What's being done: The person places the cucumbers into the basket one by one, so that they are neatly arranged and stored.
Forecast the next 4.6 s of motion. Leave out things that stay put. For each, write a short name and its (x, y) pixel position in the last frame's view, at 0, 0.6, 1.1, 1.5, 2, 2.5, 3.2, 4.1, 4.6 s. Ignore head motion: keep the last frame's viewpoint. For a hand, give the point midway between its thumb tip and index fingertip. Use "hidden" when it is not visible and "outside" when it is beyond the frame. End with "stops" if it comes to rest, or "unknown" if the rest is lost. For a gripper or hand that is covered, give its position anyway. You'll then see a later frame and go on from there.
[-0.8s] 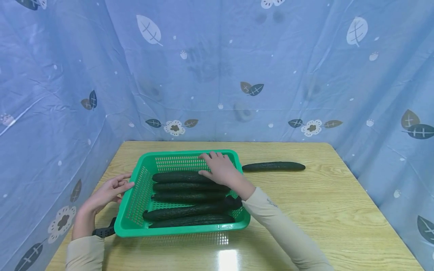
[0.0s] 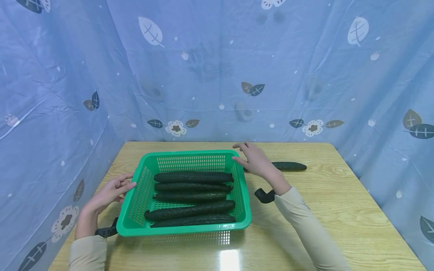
long dark green cucumber: (275, 166) (275, 166) (275, 166) (275, 166) (275, 167) (275, 167) (274, 156) (239, 148) (215, 155)
right hand: (234, 154) (258, 155) (266, 157) (268, 163) (267, 167) (267, 167) (265, 154) (231, 148) (206, 152)

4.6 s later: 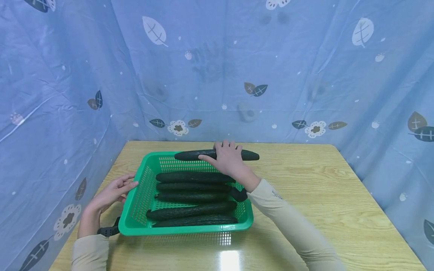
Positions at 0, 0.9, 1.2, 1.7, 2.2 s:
long dark green cucumber: (217, 155) (194, 169) (193, 174) (195, 180) (195, 185)
right hand: (208, 152) (185, 166) (184, 171) (187, 179) (187, 185)

